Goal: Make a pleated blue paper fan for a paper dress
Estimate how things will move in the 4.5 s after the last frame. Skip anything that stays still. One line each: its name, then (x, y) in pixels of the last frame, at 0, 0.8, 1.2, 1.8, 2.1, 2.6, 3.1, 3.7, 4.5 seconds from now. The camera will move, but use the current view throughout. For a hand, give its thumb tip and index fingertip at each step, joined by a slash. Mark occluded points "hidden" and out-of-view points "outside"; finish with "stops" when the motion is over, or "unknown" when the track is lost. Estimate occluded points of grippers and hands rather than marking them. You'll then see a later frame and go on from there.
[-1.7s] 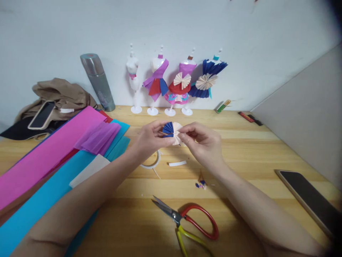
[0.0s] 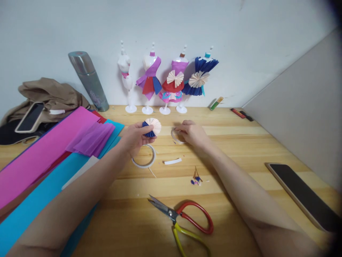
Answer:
blue and cream pleated paper fan: (152, 128) (153, 130) (153, 131) (154, 131) (154, 131) (155, 129) (156, 130) stops
left hand: (155, 126)/(156, 125) (157, 129)/(158, 127) (159, 130)/(158, 127) (158, 129)/(158, 130) (158, 129)/(157, 130) (158, 133)/(159, 130) (158, 135)/(159, 132) (160, 138)/(159, 133) (160, 138)/(161, 134)
right hand: (180, 130)/(174, 131) (180, 131)/(173, 130) (188, 132)/(185, 134) (187, 134)/(187, 136) (187, 134)/(187, 137) (187, 133)/(186, 133) stops

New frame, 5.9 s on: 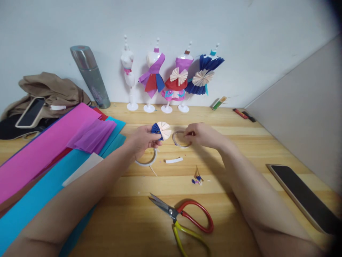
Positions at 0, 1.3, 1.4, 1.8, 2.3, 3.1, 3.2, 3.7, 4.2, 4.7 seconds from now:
blue and cream pleated paper fan: (161, 131) (161, 133) (161, 133) (162, 133) (162, 133) (164, 135) (165, 135) stops
left hand: (163, 137)/(163, 134) (161, 138)/(164, 135) (161, 138)/(163, 135) (161, 137)/(164, 135) (162, 138)/(163, 135) (163, 142)/(165, 140) (164, 143)/(166, 141) stops

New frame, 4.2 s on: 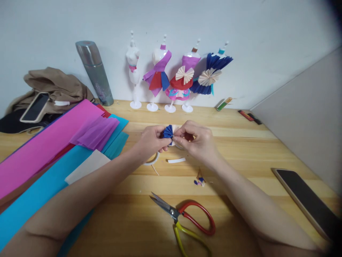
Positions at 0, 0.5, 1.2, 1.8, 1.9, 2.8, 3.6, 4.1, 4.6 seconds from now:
blue and cream pleated paper fan: (172, 135) (171, 135) (173, 135) (171, 133) (171, 133) (167, 128) (170, 130) (172, 133) (173, 134)
left hand: (170, 142)/(172, 140) (169, 140)/(172, 139) (173, 141)/(175, 139) (170, 137)/(172, 136) (171, 138)/(172, 136) (168, 124)/(170, 129) (170, 132)/(172, 133) (173, 138)/(175, 138) (172, 138)/(176, 139)
right hand: (174, 136)/(177, 141) (175, 135)/(177, 140) (176, 136)/(180, 140) (185, 129)/(189, 130) (184, 130)/(188, 131) (180, 142)/(183, 145) (178, 131)/(180, 135) (175, 135)/(176, 138) (174, 135)/(177, 139)

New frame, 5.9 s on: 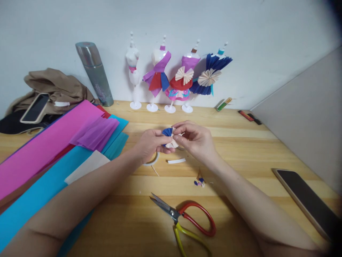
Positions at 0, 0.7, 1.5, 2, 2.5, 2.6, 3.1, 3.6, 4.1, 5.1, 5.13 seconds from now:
left hand: (174, 139)/(174, 141) (174, 134)/(174, 135) (175, 134)/(173, 134) (174, 135)/(176, 134) (175, 135)/(174, 133) (174, 136)/(173, 134) (176, 134)/(172, 135) (175, 129)/(172, 137) (169, 126)/(170, 133) (177, 133)/(174, 133) (176, 132)/(174, 133)
right hand: (173, 136)/(174, 137) (171, 138)/(172, 131) (173, 131)/(174, 125) (173, 130)/(176, 131) (168, 136)/(168, 128) (168, 136)/(168, 129) (167, 136)/(168, 128) (172, 136)/(172, 127) stops

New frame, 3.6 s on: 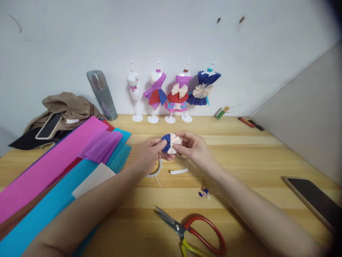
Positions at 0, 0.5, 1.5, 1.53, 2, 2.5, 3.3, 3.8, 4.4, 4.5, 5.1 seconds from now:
blue and cream pleated paper fan: (171, 143) (170, 144) (169, 145) (169, 145) (167, 146) (146, 184) (140, 218) (155, 238) (155, 249) (155, 249) (155, 254)
scissors with red and yellow handles: (183, 233) (183, 233) (183, 233) (183, 233) (183, 233) (183, 233) (187, 226) (204, 249) outside stops
left hand: (174, 141)/(173, 147) (169, 137)/(171, 144) (176, 144)/(175, 144) (176, 143)/(174, 144) (175, 156)/(172, 147) (153, 194)/(150, 184) (141, 228)/(145, 217) (154, 250)/(154, 242) (153, 256)/outside (153, 255)/outside outside

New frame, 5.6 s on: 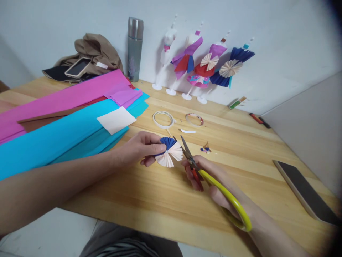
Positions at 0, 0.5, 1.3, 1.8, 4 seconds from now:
right hand: (197, 182)/(188, 175) (192, 184)/(185, 175) (189, 180)/(189, 182) (187, 180)/(186, 181) unknown

